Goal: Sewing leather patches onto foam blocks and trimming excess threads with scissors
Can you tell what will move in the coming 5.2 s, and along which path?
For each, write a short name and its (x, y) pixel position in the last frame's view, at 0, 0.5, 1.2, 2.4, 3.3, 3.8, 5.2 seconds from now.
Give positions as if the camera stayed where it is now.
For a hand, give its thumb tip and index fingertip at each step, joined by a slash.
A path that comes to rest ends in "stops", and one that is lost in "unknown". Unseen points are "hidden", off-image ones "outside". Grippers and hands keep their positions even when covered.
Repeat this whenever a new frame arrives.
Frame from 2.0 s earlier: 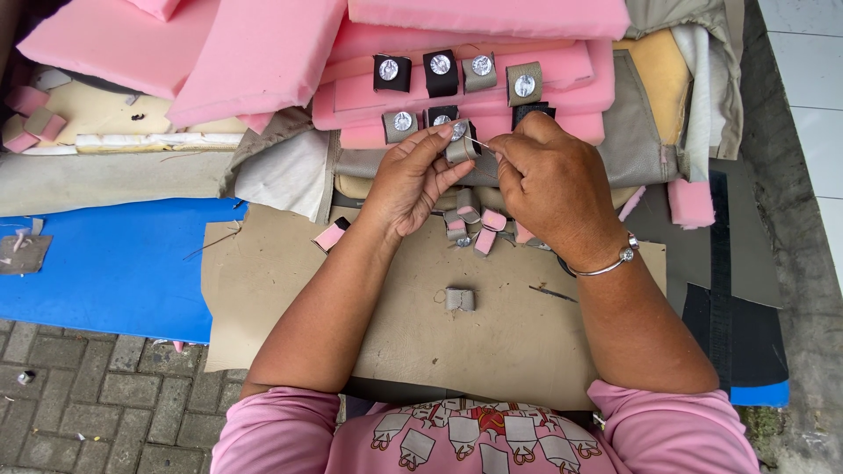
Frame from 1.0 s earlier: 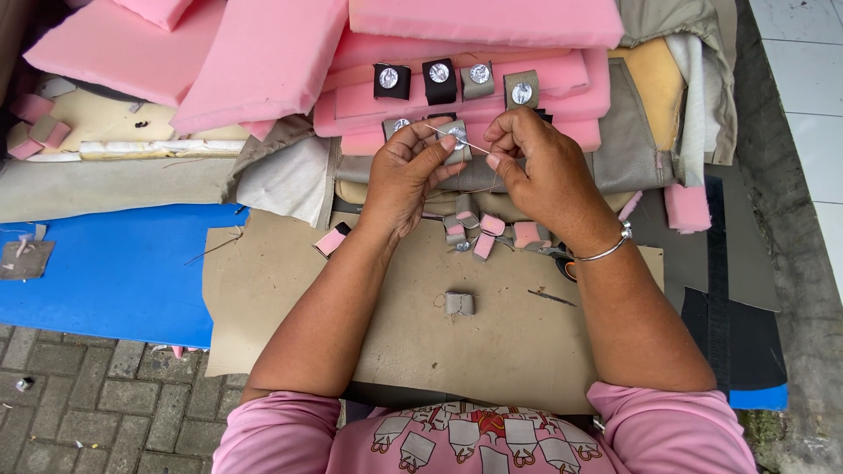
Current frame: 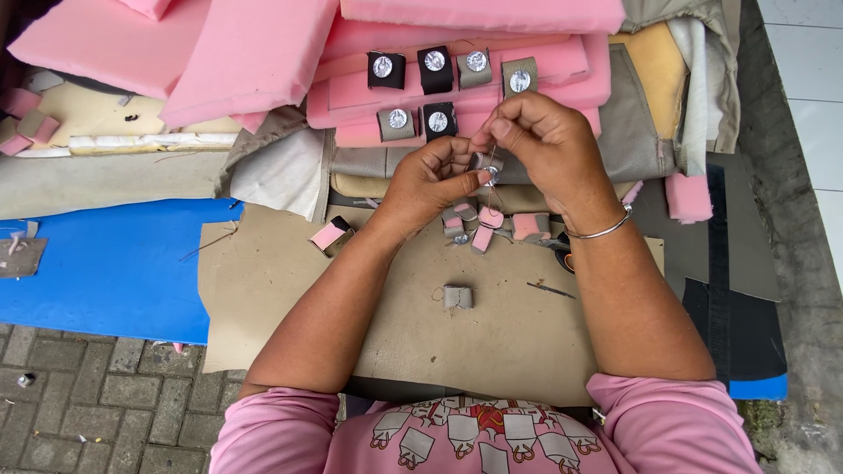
grey leather block with rhinestone: (486, 170) (480, 168) (470, 186) (477, 198) (480, 203) (463, 181) (425, 146)
long threaded needle: (495, 116) (547, 41) (606, 37) (549, 49) (619, 48) hidden hidden
left hand: (487, 178)/(483, 153) (472, 167)/(492, 144) (480, 165)/(482, 166) (488, 177)/(487, 174) (498, 197)/(505, 184) (476, 169)/(482, 157) (431, 121)/(435, 114)
right hand: (492, 124)/(488, 132) (524, 93)/(521, 99) (582, 70)/(587, 78) (526, 95)/(521, 104) (605, 63)/(605, 75) (616, 55)/(610, 66) (618, 54)/(580, 83)

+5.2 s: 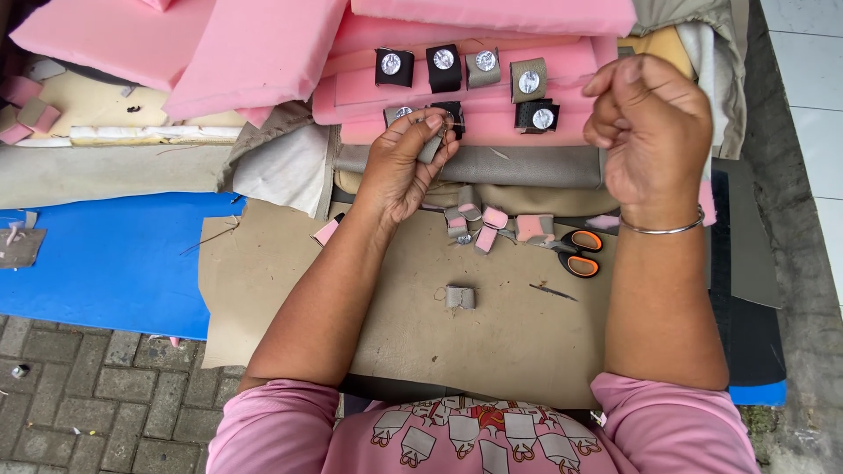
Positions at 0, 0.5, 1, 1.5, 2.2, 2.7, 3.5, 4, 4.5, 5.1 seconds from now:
grey leather block with rhinestone: (431, 145) (440, 150) (433, 146) (430, 144) (434, 140) (422, 140) (414, 135) (424, 140) (440, 148) (443, 153)
long threaded needle: hidden (469, 145) (465, 158) (474, 152) (501, 135) (525, 121) (499, 154) (470, 175) (449, 120) (477, 129)
left hand: (437, 119)/(441, 112) (447, 124)/(451, 118) (444, 120)/(441, 114) (446, 122)/(443, 115) (455, 132)/(449, 124) (433, 117)/(429, 114) (427, 113)/(423, 105) (429, 116)/(434, 108) (449, 132)/(454, 118) (456, 131)/(458, 128)
right hand: (631, 56)/(590, 85) (488, 147)/(485, 150) (487, 163)/(490, 169) (489, 149)/(481, 138) (467, 148)/(479, 145) (541, 123)/(545, 132) (524, 168)/(497, 145) (490, 166)/(489, 161) (488, 130)/(492, 131) (483, 138)/(472, 135)

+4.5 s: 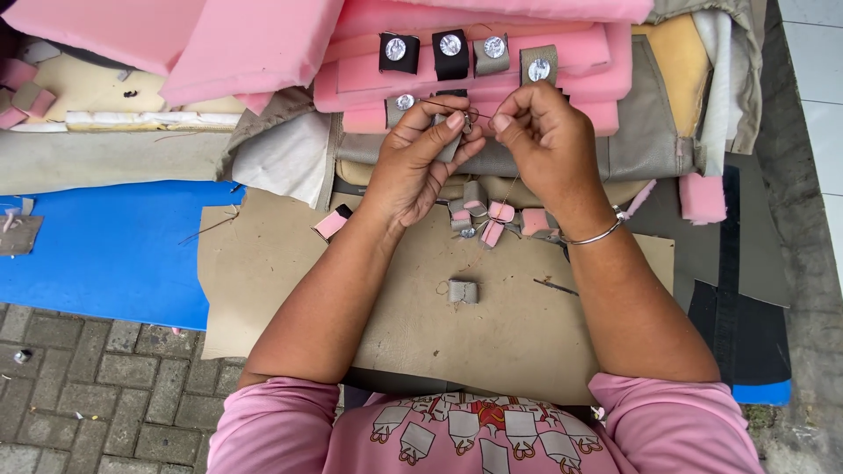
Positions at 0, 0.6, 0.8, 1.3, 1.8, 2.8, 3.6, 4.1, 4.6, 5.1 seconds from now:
grey leather block with rhinestone: (448, 137) (450, 143) (453, 145) (452, 147) (457, 156) (466, 128) (516, 91) (491, 103) (495, 107) (492, 111)
long threaded needle: (457, 108) (486, 118) (490, 123) (485, 138) (485, 137) (506, 107) (489, 117) (480, 122) (484, 125) (476, 130)
left hand: (457, 121)/(463, 106) (464, 120)/(466, 117) (460, 117)/(463, 121) (426, 100)/(474, 116) (443, 110)/(488, 104) (481, 148)/(472, 110) (475, 145)/(461, 89) (455, 125)/(445, 83) (451, 121)/(443, 81) (458, 128)/(456, 99)
right hand: (497, 120)/(502, 120) (492, 127)/(481, 124) (479, 137)/(480, 127) (463, 155)/(467, 145) (470, 163)/(474, 151) (483, 128)/(485, 133) (522, 110)/(534, 83) (508, 121)/(501, 88) (510, 125)/(505, 76) (508, 133)/(502, 88)

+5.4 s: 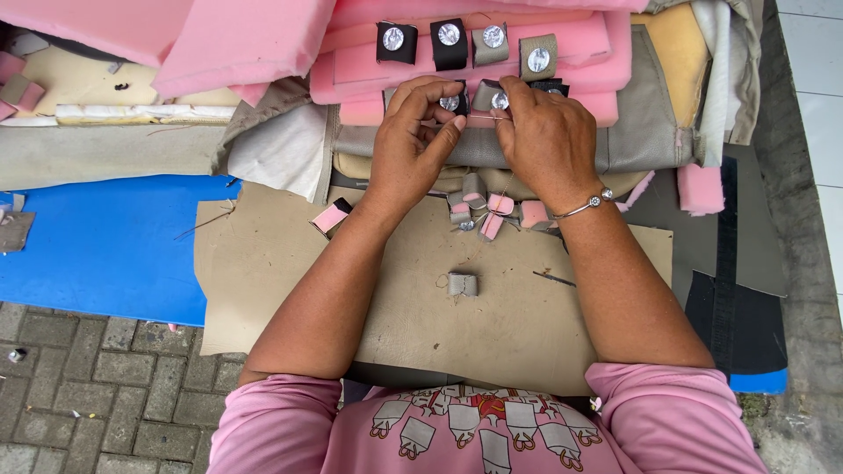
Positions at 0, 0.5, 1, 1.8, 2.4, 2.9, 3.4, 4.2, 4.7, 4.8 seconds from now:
long threaded needle: (479, 118) hidden hidden hidden hidden hidden hidden (542, 170) (566, 155) (572, 153)
round rhinestone button: (466, 225) (466, 225) (466, 225) (466, 225) (466, 225) (466, 225) (466, 225) (508, 181) (525, 169) (527, 168)
pink foam block with grey wrap: (535, 213) (535, 213) (535, 213) (535, 213) (528, 228) (499, 147) (499, 179) (496, 191) (490, 192) (501, 180)
pink foam block with grey wrap: (491, 226) (491, 226) (491, 226) hidden hidden (466, 184) (464, 203) (499, 218) (515, 236) (515, 236)
pink foam block with grey wrap: hidden hidden hidden hidden hidden hidden hidden (445, 233) (434, 271) (434, 271)
left hand: (458, 120)/(459, 91) (460, 124)/(461, 94) (484, 237)/(503, 183) (483, 237)/(508, 204) (506, 233)/(521, 213) (475, 150)/(484, 155) (488, 161)/(475, 187) (492, 190)/(493, 183) (477, 205)/(489, 177) (490, 198)/(495, 171)
right hand: (499, 115)/(504, 80) (503, 112)/(510, 91) (545, 157)/(548, 167) (522, 179)/(508, 159) (705, 112)/(693, 122) (477, 299)/(476, 251) (497, 223)/(495, 221) (514, 176)/(507, 172) (531, 168)/(523, 157) (534, 173)/(527, 155)

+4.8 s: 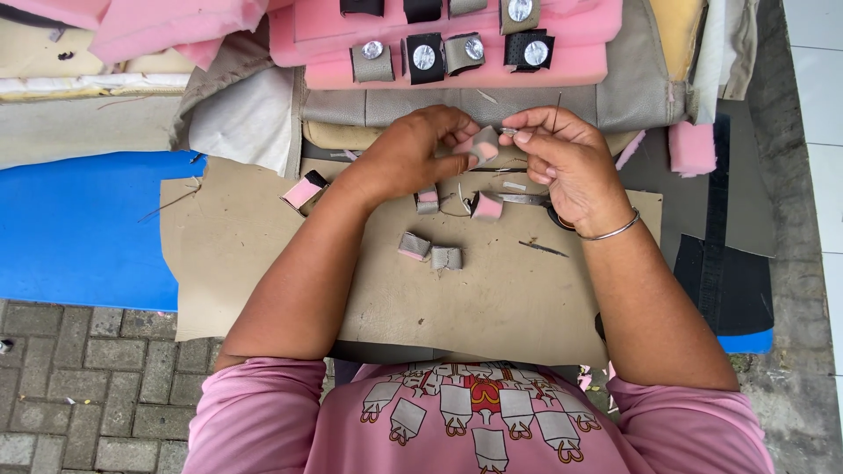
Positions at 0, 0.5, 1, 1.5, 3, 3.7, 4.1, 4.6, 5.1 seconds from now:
long threaded needle: (556, 113) (578, 119) (574, 120) hidden hidden (542, 158) hidden hidden hidden
round rhinestone button: (508, 132) (520, 131) (523, 129) (508, 154) hidden (499, 231) stops
grey stitched leather block: (447, 258) (447, 258) (447, 258) (447, 258) (447, 258) (447, 258) (447, 258) (450, 250) (506, 142)
pink foam block with grey wrap: (481, 146) (483, 136) (474, 153) (466, 166) (465, 193) stops
pink foam block with grey wrap: (487, 205) (487, 205) (487, 205) (487, 205) (484, 223) (493, 195) (487, 169) (462, 152) (462, 152)
pink foam block with grey wrap: (415, 246) (415, 246) (415, 246) (415, 246) (415, 246) (415, 246) (415, 246) (422, 221) hidden
pink foam block with grey wrap: hidden hidden hidden hidden (385, 182) (456, 161) (454, 165) (446, 147) (446, 147)
left hand: (471, 166)/(475, 136) (468, 111)/(483, 118) (481, 162)/(484, 126) (450, 185)/(457, 154) (386, 211)/(386, 163) (438, 135)/(450, 151) (449, 140)/(440, 165) (432, 239)/(437, 221) (419, 213)/(438, 168)
right hand: (516, 137)/(509, 118) (524, 134)/(525, 113) (524, 128)/(528, 106) (507, 154)/(499, 147) (481, 223)/(491, 192) (512, 175)/(488, 171) (503, 164)/(484, 152) (469, 275)/(464, 233) (519, 144)/(506, 138)

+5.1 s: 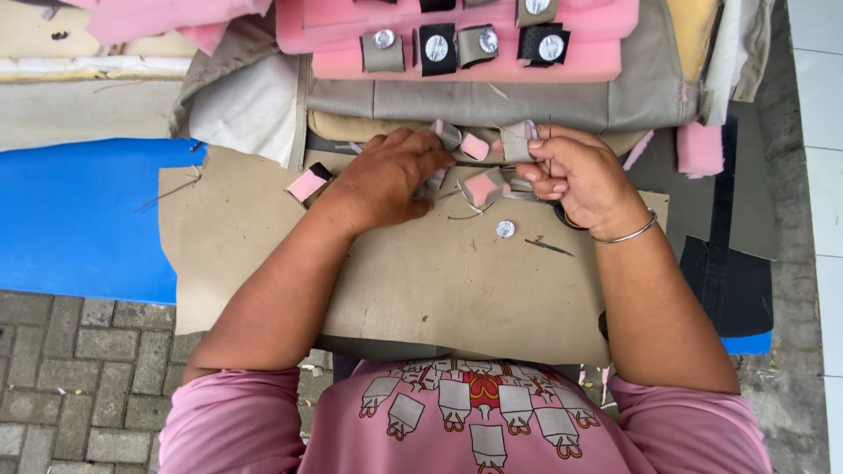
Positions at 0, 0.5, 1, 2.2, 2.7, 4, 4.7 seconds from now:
orange and black scissors: (543, 198) hidden hidden (561, 212) (598, 208) (617, 82) (647, 81)
grey stitched leather block: (518, 141) (521, 141) (504, 148) (451, 143) (430, 161) (545, 116) hidden
left hand: (424, 210)/(445, 165) (477, 186)/(477, 153) (454, 128)/(445, 133) (403, 89)/(403, 125) (397, 75)/(397, 114) (388, 84)/(373, 143) (504, 159)/(500, 146)
right hand: (529, 143)/(516, 136) (533, 150)/(513, 135) (518, 161)/(499, 143) (588, 227)/(568, 189) (619, 230)/(579, 203) (565, 119)/(598, 72) (600, 97)/(629, 65)

